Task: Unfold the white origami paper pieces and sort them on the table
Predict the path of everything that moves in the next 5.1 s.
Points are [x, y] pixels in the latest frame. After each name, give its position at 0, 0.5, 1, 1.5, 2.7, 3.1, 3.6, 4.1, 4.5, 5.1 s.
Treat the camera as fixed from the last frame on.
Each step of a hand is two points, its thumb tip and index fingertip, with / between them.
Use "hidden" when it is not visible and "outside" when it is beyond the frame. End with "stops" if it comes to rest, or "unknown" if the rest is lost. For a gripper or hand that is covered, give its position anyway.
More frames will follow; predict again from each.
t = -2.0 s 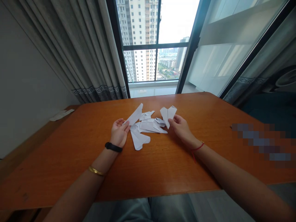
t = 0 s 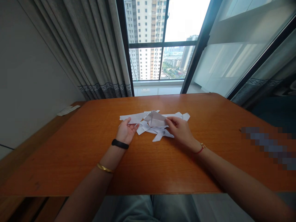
long folded paper boat: [133, 118] [136, 119] [135, 118] [135, 116] [141, 129] [152, 129] [152, 138] [155, 138] [137, 123] [129, 119]
long folded paper boat: hidden hidden [148, 134] [161, 113] [148, 128] [162, 136] [157, 137] [157, 136] [137, 123] [129, 119]
triangular paper plane: [156, 120] [167, 112] [175, 113] stops
paper butterfly: [160, 134] [160, 134] [158, 136] [165, 161] [165, 161] [165, 161] [165, 161] [165, 161] [161, 158] [179, 142]
left hand: [131, 119]/[131, 117] [132, 117]/[134, 115] [131, 118]/[133, 116] [130, 119]/[133, 118] [154, 128]/[153, 123] [152, 127]/[150, 127] [156, 127]/[156, 129] [164, 136]/[161, 127] [139, 122]/[138, 116] [131, 119]/[132, 115]
right hand: [166, 120]/[163, 122] [172, 116]/[171, 113] [166, 137]/[170, 135] [171, 118]/[171, 117] [160, 129]/[155, 129] [171, 123]/[169, 119] [166, 125]/[165, 119] [165, 124]/[165, 119] [161, 170]/[162, 153] [153, 121]/[153, 122]

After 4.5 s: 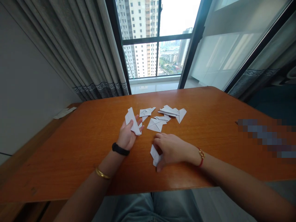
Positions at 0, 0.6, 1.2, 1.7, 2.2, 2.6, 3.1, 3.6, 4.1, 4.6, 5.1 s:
long folded paper boat: [132, 121] [124, 118] [126, 121] [130, 122] [146, 135] hidden hidden hidden hidden hidden hidden
long folded paper boat: [133, 121] [125, 118] [127, 121] [131, 122] [146, 135] hidden hidden hidden hidden hidden hidden
long folded paper boat: [144, 118] [144, 118] [142, 118] [160, 109] [155, 133] [152, 131] [153, 124] [150, 132] [151, 130] [174, 100] [179, 100]
paper butterfly: [155, 156] [177, 136] stops
left hand: [134, 120]/[133, 114] [126, 118]/[127, 114] [128, 120]/[128, 116] [131, 122]/[131, 116] [149, 125]/[155, 129] [158, 133]/[159, 139] [152, 132]/[152, 128] [149, 132]/[149, 132] [147, 130]/[146, 134] [149, 128]/[149, 123] [151, 135]/[154, 131]
right hand: [157, 168]/[158, 150] [149, 119]/[149, 119] [143, 121]/[143, 121] [165, 104]/[164, 104] [162, 116]/[163, 115] [155, 124]/[158, 119] [154, 126]/[154, 128] [158, 130]/[156, 131] [157, 127]/[158, 126] [176, 101]/[179, 103] unknown

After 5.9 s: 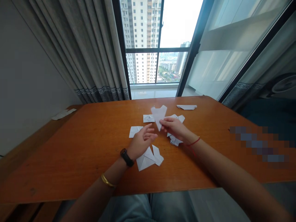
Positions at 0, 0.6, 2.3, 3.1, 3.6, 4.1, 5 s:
triangular paper plane: [181, 118] hidden hidden [164, 120] [161, 140] [156, 131] [156, 132]
triangular paper plane: [173, 117] [160, 120] [152, 129] [155, 134] hidden hidden hidden
triangular paper plane: [159, 115] [147, 129] [147, 127] [151, 131] hidden hidden hidden
left hand: [155, 134]/[155, 130] [144, 130]/[150, 132] [151, 132]/[154, 134] [152, 135]/[159, 143] [155, 139]/[160, 152] [152, 137]/[151, 136] [148, 136]/[150, 133]

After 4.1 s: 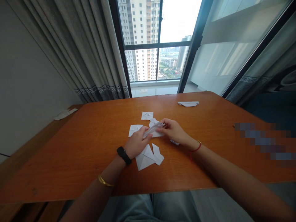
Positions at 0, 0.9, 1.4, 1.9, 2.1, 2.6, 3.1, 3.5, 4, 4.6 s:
triangular paper plane: [154, 129] [154, 131] [156, 129] [173, 114] [192, 111] [197, 112] stops
paper butterfly: [158, 155] [158, 155] [158, 155] [158, 155] [158, 155] [158, 155] [158, 155] [158, 155] [158, 155] [162, 139]
paper butterfly: [153, 122] [153, 122] [153, 122] [153, 122] [153, 122] [153, 122] [153, 124] [153, 125] [140, 127] [141, 127]
left hand: [151, 135]/[151, 134] [147, 134]/[149, 131] [153, 135]/[151, 139] [151, 131]/[152, 130] [152, 132]/[153, 132] [147, 128]/[147, 130] [152, 136]/[146, 137] [147, 128]/[146, 132] [142, 127]/[142, 125] [142, 126]/[143, 125]
right hand: [156, 131]/[157, 130] [156, 132]/[153, 127] [157, 130]/[156, 127] [175, 114]/[175, 114] [194, 110]/[196, 111] [199, 106]/[209, 101] [156, 127]/[154, 119] [157, 127]/[158, 127] [155, 138]/[155, 130] [163, 139]/[166, 137]

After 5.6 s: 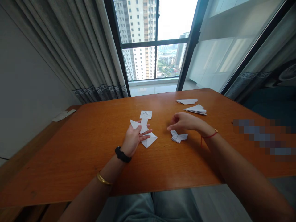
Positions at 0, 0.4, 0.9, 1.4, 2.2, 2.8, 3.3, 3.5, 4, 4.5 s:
paper butterfly: [179, 137] [169, 133] [154, 140] [149, 129] [147, 126] [153, 126] [151, 133] stops
paper butterfly: [141, 126] [146, 130] hidden hidden hidden hidden hidden hidden hidden hidden
square folded paper: [149, 140] [149, 140] [149, 140] [149, 140] [149, 140] [141, 131] [132, 131] stops
left hand: [144, 125]/[142, 122] [147, 130]/[146, 127] [151, 131]/[159, 140] [149, 127]/[149, 125] [147, 126]/[145, 123] [144, 133]/[144, 123] [149, 136]/[148, 134] [150, 136]/[150, 127] [148, 135]/[151, 130] [152, 135]/[148, 129]
right hand: [167, 131]/[172, 127] [172, 139]/[171, 136] [156, 137]/[156, 139] [154, 127]/[155, 124] [152, 127]/[151, 126] [156, 128]/[157, 127] [152, 136]/[152, 133] [153, 135]/[153, 134] stops

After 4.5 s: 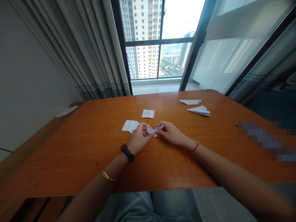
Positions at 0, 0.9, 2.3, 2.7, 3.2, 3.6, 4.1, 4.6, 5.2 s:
paper butterfly: [154, 130] [153, 132] [206, 123] stops
square folded paper: [148, 114] [148, 114] [148, 114] [148, 114] [161, 118] [165, 119] [168, 112] [168, 115] [161, 122]
square folded paper: [129, 126] [129, 126] [130, 124] [148, 127] [149, 130] [150, 123] [149, 119] [151, 128] [155, 131]
square folded paper: [134, 129] [134, 129] [143, 130] [156, 143] stops
left hand: [154, 134]/[151, 128] [154, 137]/[151, 134] [147, 133]/[145, 128] [147, 131]/[145, 123] [146, 135]/[145, 122] [145, 127]/[148, 129] [145, 125]/[147, 122] [146, 127]/[144, 128] [151, 129]/[150, 128]

